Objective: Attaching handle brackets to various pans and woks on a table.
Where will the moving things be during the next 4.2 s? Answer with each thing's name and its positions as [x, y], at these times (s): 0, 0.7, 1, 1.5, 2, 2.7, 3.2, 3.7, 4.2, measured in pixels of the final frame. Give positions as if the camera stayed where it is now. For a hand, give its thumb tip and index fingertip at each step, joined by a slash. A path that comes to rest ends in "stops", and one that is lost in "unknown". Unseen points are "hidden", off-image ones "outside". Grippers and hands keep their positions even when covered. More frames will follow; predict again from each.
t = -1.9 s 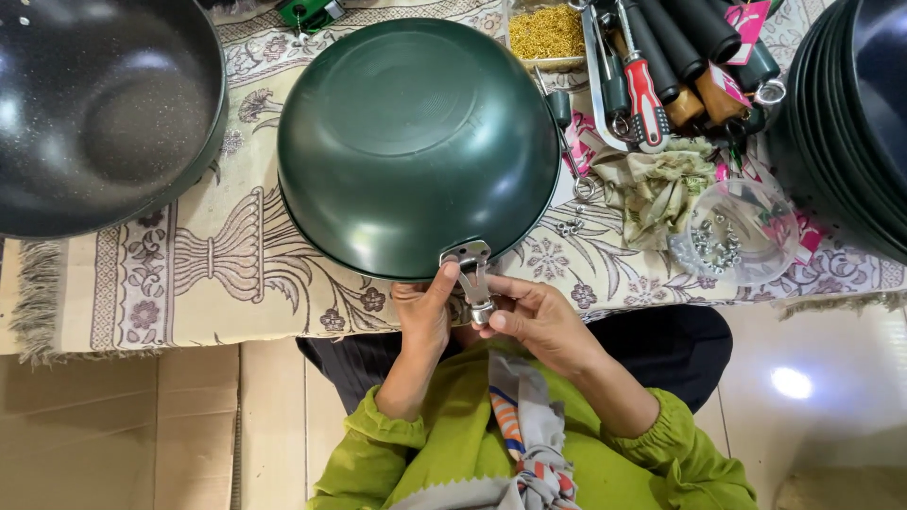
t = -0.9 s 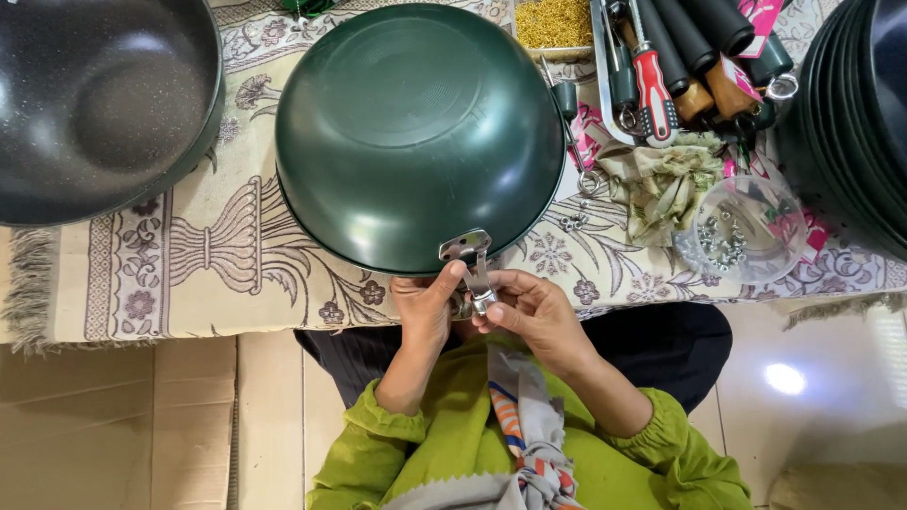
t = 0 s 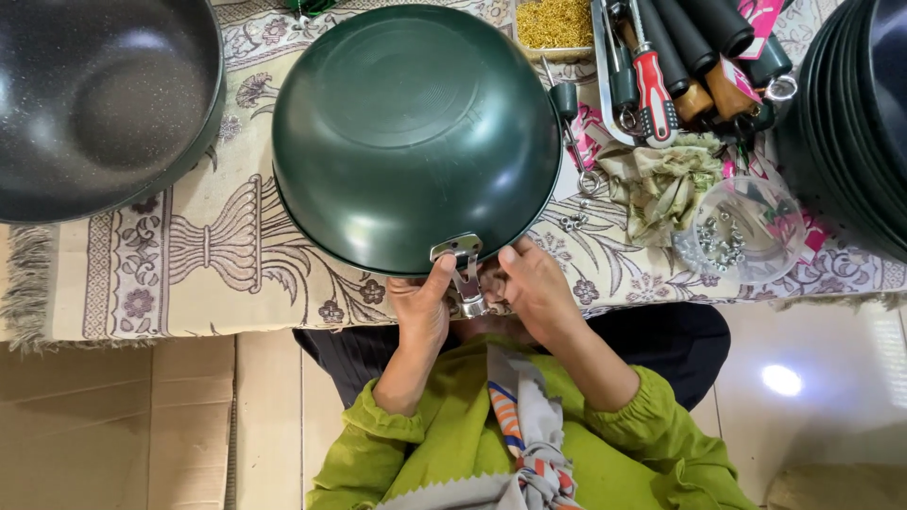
metal handle bracket: [463, 269] [464, 258] [463, 259] [463, 258] [463, 256] [462, 258] [438, 257] [433, 264] [436, 265]
left hand: [453, 253]/[431, 228] [464, 247]/[430, 215] [462, 243]/[433, 216] [456, 240]/[429, 213] [459, 241]/[428, 212] [456, 239]/[423, 209] [431, 237]/[407, 216] [429, 239]/[398, 213] [432, 241]/[400, 213]
right hand: [500, 244]/[484, 231] [473, 227]/[472, 219] [474, 227]/[475, 219] [474, 228]/[473, 219] [472, 229]/[477, 220] [464, 228]/[470, 214] [507, 263]/[507, 246] [586, 215]/[595, 207] [570, 220]/[571, 214]

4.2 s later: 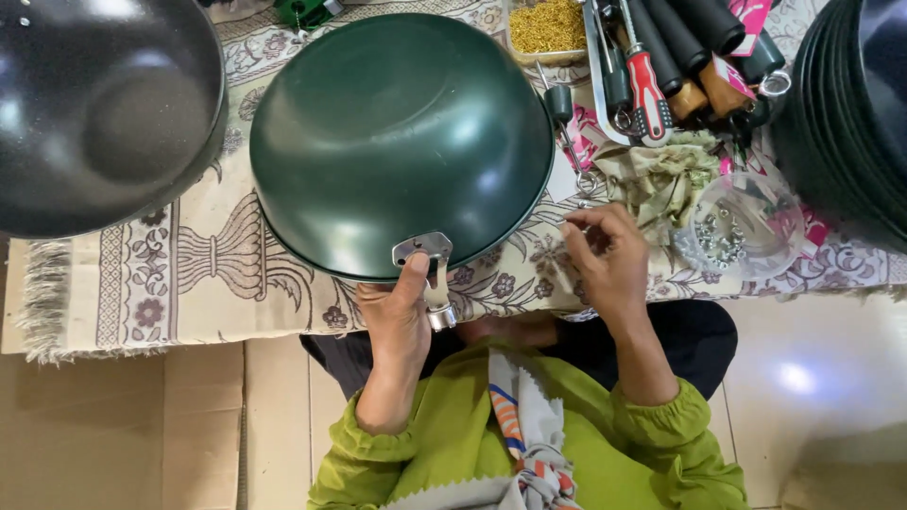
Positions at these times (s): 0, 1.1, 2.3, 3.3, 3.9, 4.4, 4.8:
metal handle bracket: [432, 273] [440, 280] [452, 278] [457, 283] [456, 285] [461, 279] [469, 278]
left hand: [427, 250]/[396, 224] [436, 263]/[407, 233] [441, 263]/[417, 236] [450, 266]/[421, 237] [445, 266]/[411, 233] [459, 263]/[424, 229] [461, 263]/[429, 231]
right hand: [566, 224]/[567, 219] [452, 261]/[450, 229] [478, 269]/[470, 254] [483, 280]/[472, 259] [583, 233]/[577, 224] [567, 237]/[575, 233] [515, 252]/[521, 248]

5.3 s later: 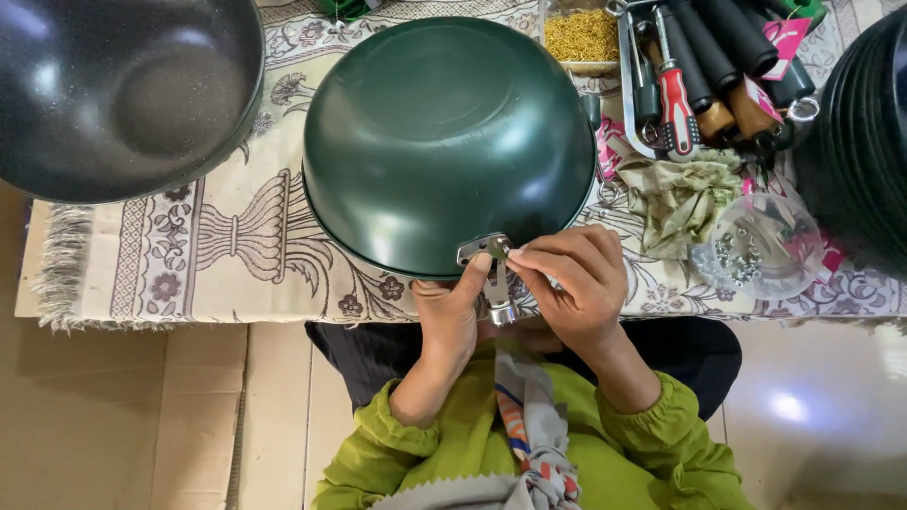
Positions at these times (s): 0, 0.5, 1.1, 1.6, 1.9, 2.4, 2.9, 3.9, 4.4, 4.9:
right hand: [511, 250]/[511, 252] [510, 248]/[509, 249] [509, 252]/[508, 243] [507, 251]/[509, 244] [506, 251]/[507, 244] [511, 251]/[512, 245] [504, 254]/[507, 246] [504, 265]/[508, 241] [526, 251]/[514, 247] [533, 249]/[505, 251]

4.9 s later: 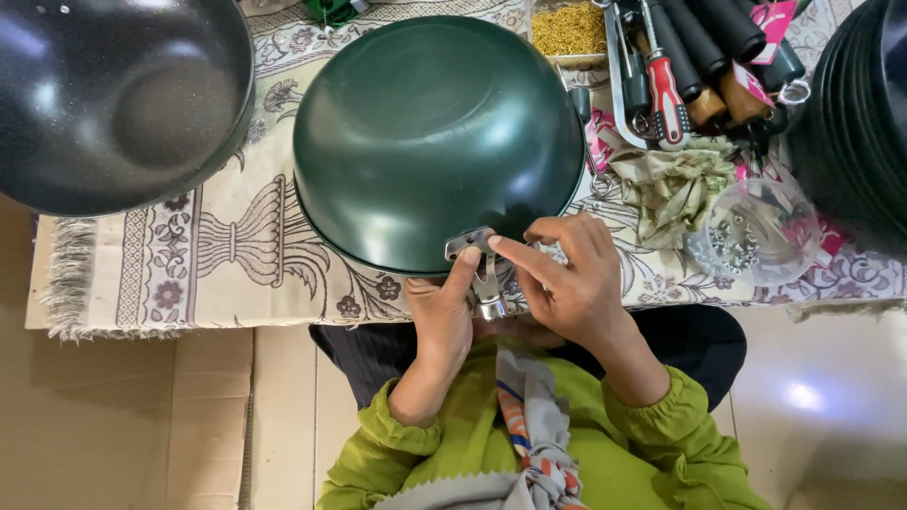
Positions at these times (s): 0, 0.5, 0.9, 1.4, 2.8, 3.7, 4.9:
metal handle bracket: [483, 268] [487, 267] [483, 267] [469, 266] [452, 270] [468, 266] [478, 267]
left hand: [487, 249]/[452, 215] [479, 247]/[445, 213] [476, 248]/[439, 216] [463, 245]/[433, 217] [437, 250]/[423, 224] [455, 250]/[427, 215] [466, 252]/[434, 215]
right hand: [522, 246]/[494, 248] [533, 242]/[507, 241] [527, 246]/[494, 242] [556, 229]/[535, 222] [577, 212]/[587, 206] [465, 244]/[472, 235] [468, 257]/[466, 232]

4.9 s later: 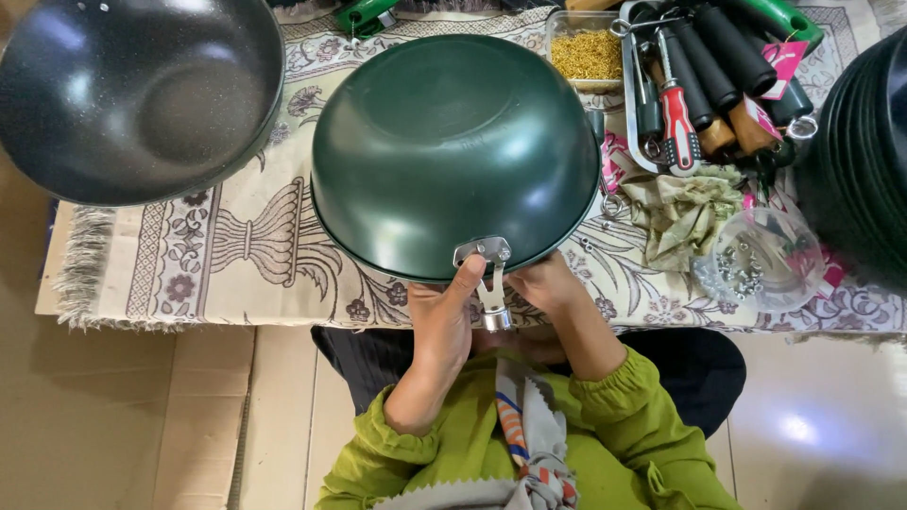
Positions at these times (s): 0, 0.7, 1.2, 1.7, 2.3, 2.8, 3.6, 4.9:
metal handle bracket: [490, 276] [511, 286] [509, 286] [510, 286] [514, 287] stops
left hand: [480, 261]/[450, 224] [502, 271]/[476, 235] [499, 274]/[474, 237] [499, 275]/[472, 234] [503, 276]/[476, 235] [507, 277]/[476, 238] [505, 279]/[485, 243] [503, 273]/[495, 247]
right hand: [479, 266]/[480, 241] [531, 283]/[525, 263] [598, 241]/[599, 236] [587, 251]/[596, 250] [587, 259]/[593, 255] [525, 256]/[527, 255] [513, 260]/[512, 254] [506, 262]/[509, 260]

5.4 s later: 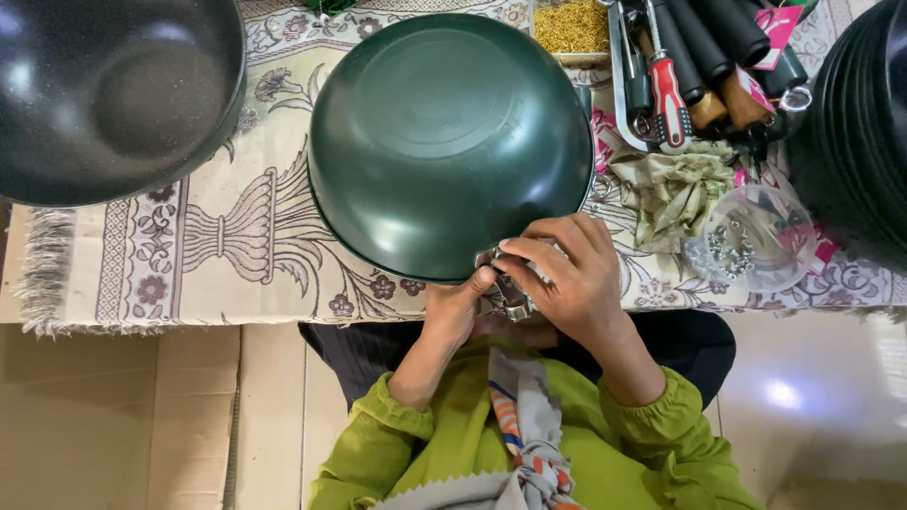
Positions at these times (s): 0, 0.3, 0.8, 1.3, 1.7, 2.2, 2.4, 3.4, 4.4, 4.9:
left hand: [493, 265]/[472, 227] [495, 267]/[476, 230] [496, 268]/[478, 231] [493, 269]/[472, 230] [493, 268]/[478, 232] [493, 268]/[471, 226] [491, 267]/[471, 227] [497, 268]/[472, 228] [491, 267]/[469, 223] [474, 271]/[458, 233]
right hand: [500, 252]/[501, 245] [498, 254]/[501, 251] [497, 258]/[496, 247] [503, 258]/[496, 256] [506, 256]/[496, 259] [505, 258]/[508, 250] [507, 254]/[499, 255] [505, 253]/[495, 254] [503, 254]/[503, 249] [528, 243]/[527, 232]

